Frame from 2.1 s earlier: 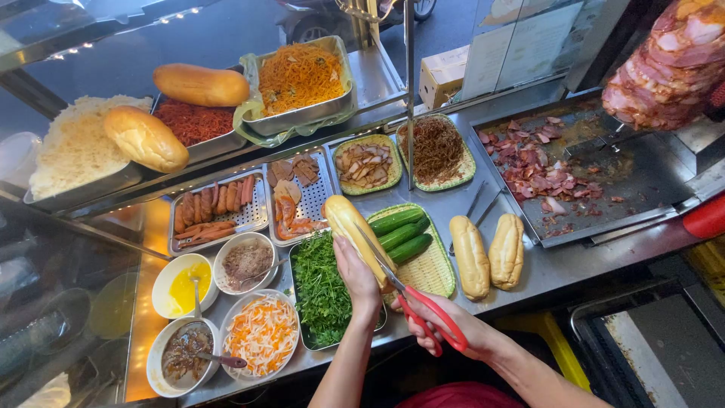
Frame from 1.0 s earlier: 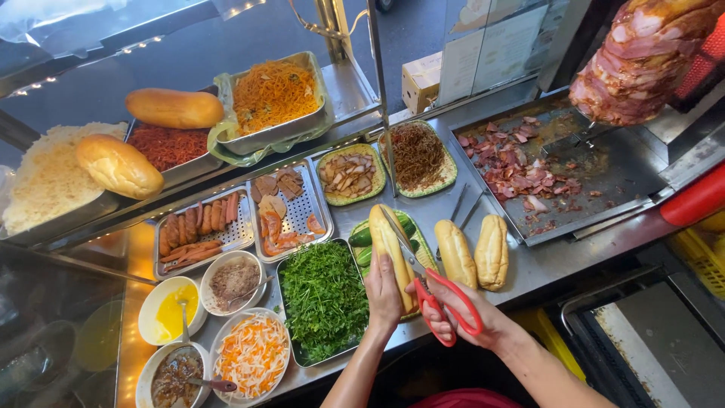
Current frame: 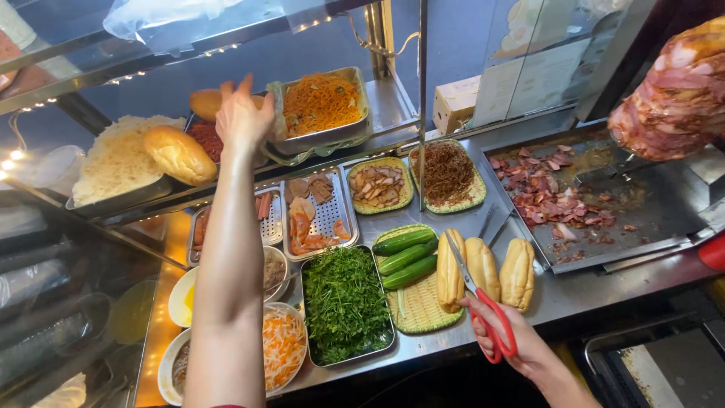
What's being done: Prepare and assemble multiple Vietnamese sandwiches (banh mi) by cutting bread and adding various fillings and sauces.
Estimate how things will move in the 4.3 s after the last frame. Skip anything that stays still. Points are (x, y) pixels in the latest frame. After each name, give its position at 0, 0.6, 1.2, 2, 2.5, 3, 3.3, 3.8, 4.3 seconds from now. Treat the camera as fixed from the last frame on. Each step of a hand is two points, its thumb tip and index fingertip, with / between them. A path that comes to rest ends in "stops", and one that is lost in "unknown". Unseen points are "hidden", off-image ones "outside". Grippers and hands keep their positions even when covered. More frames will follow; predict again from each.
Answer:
red-handled scissors: (477, 295) (450, 306) (428, 243) (418, 281) (402, 323) (396, 357) (390, 351) (392, 362) (384, 346)
baguette roll: (221, 105) (201, 166) (371, 289) (377, 307) (320, 262) (306, 260) (310, 261) (294, 260) (298, 264)
left hand: (271, 95)/(249, 77) (216, 197)/(190, 161) (343, 314)/(347, 279) (353, 297)/(351, 264) (306, 268)/(337, 260) (281, 267)/(299, 249) (294, 270)/(296, 255) (275, 272)/(283, 255) (285, 277)/(289, 256)
right hand: (476, 304)/(462, 306) (444, 314)/(432, 318) (408, 266)/(407, 243) (407, 309)/(402, 271) (403, 337)/(386, 323) (403, 375)/(386, 371) (397, 364)/(378, 361) (395, 386)/(383, 377) (389, 358)/(372, 360)

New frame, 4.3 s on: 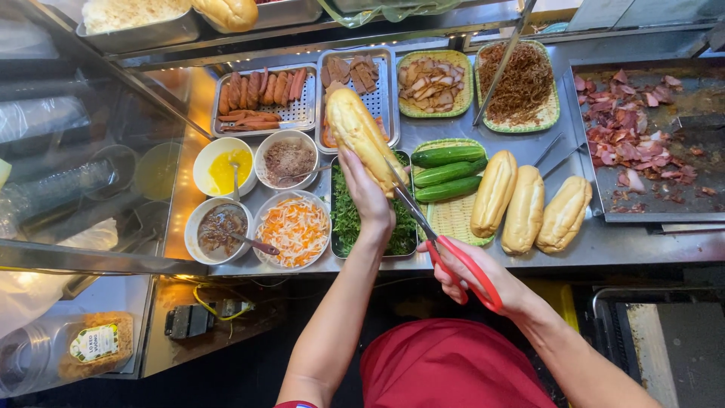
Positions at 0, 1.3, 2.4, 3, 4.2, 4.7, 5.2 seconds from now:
red-handled scissors: (437, 241) (479, 204) (557, 231) (518, 229) (492, 241) (473, 252) (472, 250)
baguette roll: (366, 141) (432, 170) (524, 188) stops
baguette roll: (227, 12) (227, 12) outside outside (421, 151) (405, 139) (399, 139)
left hand: (344, 153)/(346, 133) (420, 183)/(409, 151) outside (219, 53)/(200, 40) (385, 143)/(411, 131) (369, 134)/(387, 121) (360, 135)/(381, 121)
right hand: (444, 253)/(420, 252) (494, 210)/(450, 212) (558, 240)/(531, 236) (513, 234)/(491, 231) (499, 254)/(470, 245) (475, 267)/(454, 258) (482, 265)/(454, 262)

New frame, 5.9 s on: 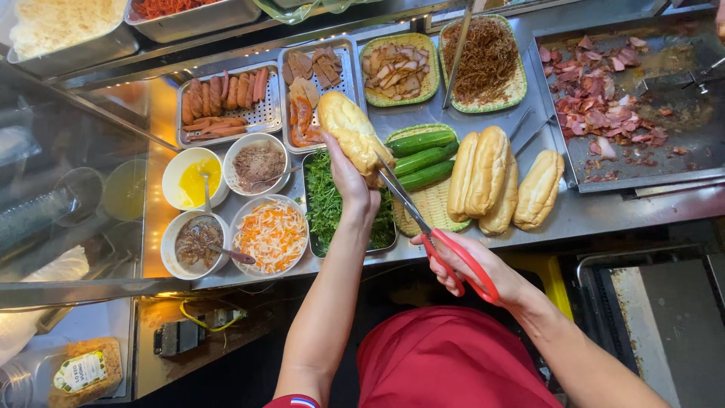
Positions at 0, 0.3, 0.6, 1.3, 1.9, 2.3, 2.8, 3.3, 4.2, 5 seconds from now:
red-handled scissors: (429, 235) (427, 234) (424, 224) (421, 212) (454, 217) (573, 258) (570, 235) (566, 212) stops
baguette roll: (355, 136) (350, 138) (368, 146) (384, 160) (400, 170) (396, 188) (441, 185) (418, 154) (322, 222) (275, 276)
left hand: (320, 137)/(344, 122) (317, 138)/(343, 122) (336, 146)/(360, 130) (358, 163)/(386, 147) (375, 169)/(389, 154) (380, 186)/(384, 170) (434, 183)/(429, 171) (413, 171)/(393, 141) (304, 244)/(315, 223) (286, 308)/(230, 272)
right hand: (440, 247)/(415, 244) (436, 247)/(413, 244) (430, 236)/(407, 231) (422, 228)/(410, 228) (463, 234)/(440, 224) (558, 269)/(586, 260) (590, 163)/(540, 154) (403, 160)/(442, 118) (339, 206)/(334, 176) (295, 301)/(270, 236)

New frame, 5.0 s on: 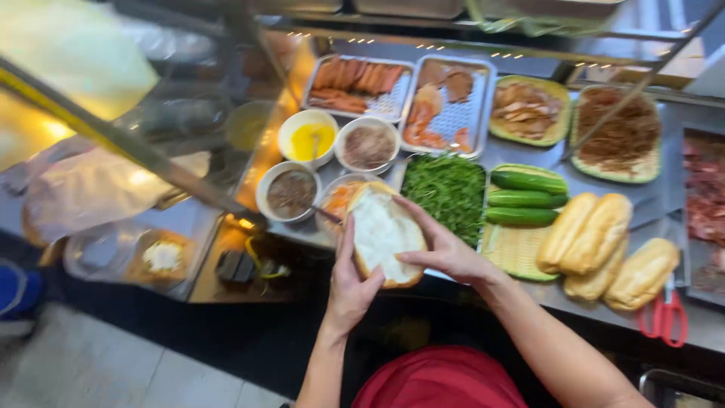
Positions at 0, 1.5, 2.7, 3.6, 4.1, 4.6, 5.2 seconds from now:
baguette roll: (385, 235) (255, 200) (269, 166) (267, 177) (279, 175) (296, 171) (294, 173)
small metal spoon: (315, 145) (316, 123) (292, 180) (294, 133) (287, 120) stops
long-handled metal spoon: (399, 155) (399, 155) (399, 155) (399, 155) (380, 159) (369, 162) (374, 164)
left hand: (381, 268)/(346, 214) (286, 229)/(228, 201) (304, 202)/(243, 163) (299, 213)/(240, 178) (311, 210)/(252, 177) (325, 207)/(271, 170) (322, 208)/(268, 171)
right hand: (399, 263)/(392, 197) (318, 124)/(320, 121) (348, 202)/(334, 192) (330, 159)/(325, 149) (387, 166)/(392, 145) (369, 171)/(370, 168) (377, 166)/(377, 163)

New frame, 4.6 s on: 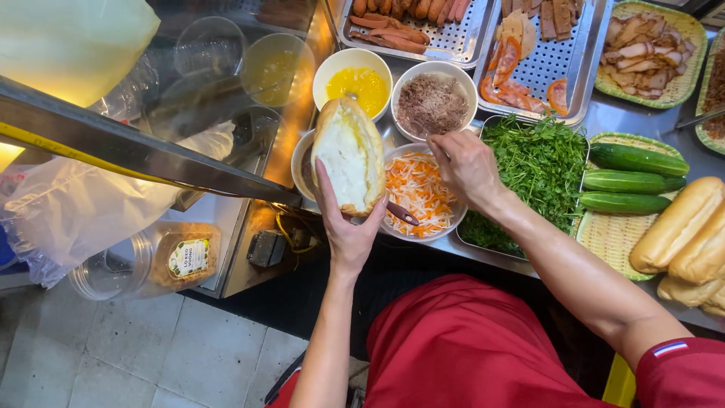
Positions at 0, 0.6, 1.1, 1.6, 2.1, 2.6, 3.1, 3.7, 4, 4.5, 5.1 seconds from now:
baguette roll: (348, 156) (345, 160) (373, 141) (360, 133) (366, 161) (344, 171) (356, 146) (358, 144) (357, 165) (441, 173) (681, 289)
long-handled metal spoon: (436, 134) (443, 136) (450, 115) (426, 169) (458, 90) (436, 130) (440, 128) (440, 140) (449, 105) hidden hidden
left hand: (384, 201)/(316, 159) (381, 202)/(313, 161) (404, 182)/(342, 130) (394, 189)/(320, 133) (388, 218)/(329, 163) (377, 217)/(306, 173) (389, 188)/(322, 139) (391, 198)/(325, 148) (384, 219)/(322, 172) (455, 249)/(405, 171) (658, 267)/(670, 263)
right hand: (435, 145)/(435, 140) (448, 139)/(445, 132) (488, 115)/(471, 112) (474, 176)/(462, 172) (488, 84)/(472, 85) (443, 135)/(440, 129) (477, 131)/(460, 128) (470, 144)/(457, 142) (478, 103)/(465, 103) (485, 159)/(473, 128) outside

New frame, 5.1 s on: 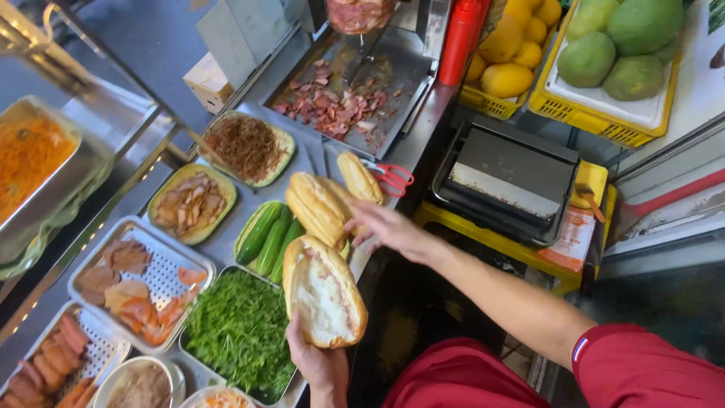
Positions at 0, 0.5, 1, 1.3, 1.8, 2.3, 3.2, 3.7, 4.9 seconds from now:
baguette roll: (318, 205) (318, 205) (318, 205) (318, 205) (318, 205) (318, 205) (318, 205) (318, 205) (343, 203)
baguette roll: (324, 292) (361, 218) (371, 196) (365, 209) (359, 224) (380, 220) (123, 220) hidden hidden
red squeeze bottle: (460, 41) (458, 45) (456, 75) (433, 143) (428, 155) (444, 117) (444, 82) (444, 63) (444, 63)
left hand: (293, 314)/(306, 289) (342, 234)/(343, 222) (351, 210)/(355, 196) (348, 225)/(354, 206) (342, 244)/(348, 223) (359, 236)/(366, 216) (72, 235)/(84, 208) outside (340, 220)/(300, 206)
right hand: (359, 216)/(347, 202) (464, 50)/(434, 66) (468, 80)/(450, 77) (434, 181)/(428, 148) (425, 186)/(423, 153) (456, 101)/(443, 105) unknown

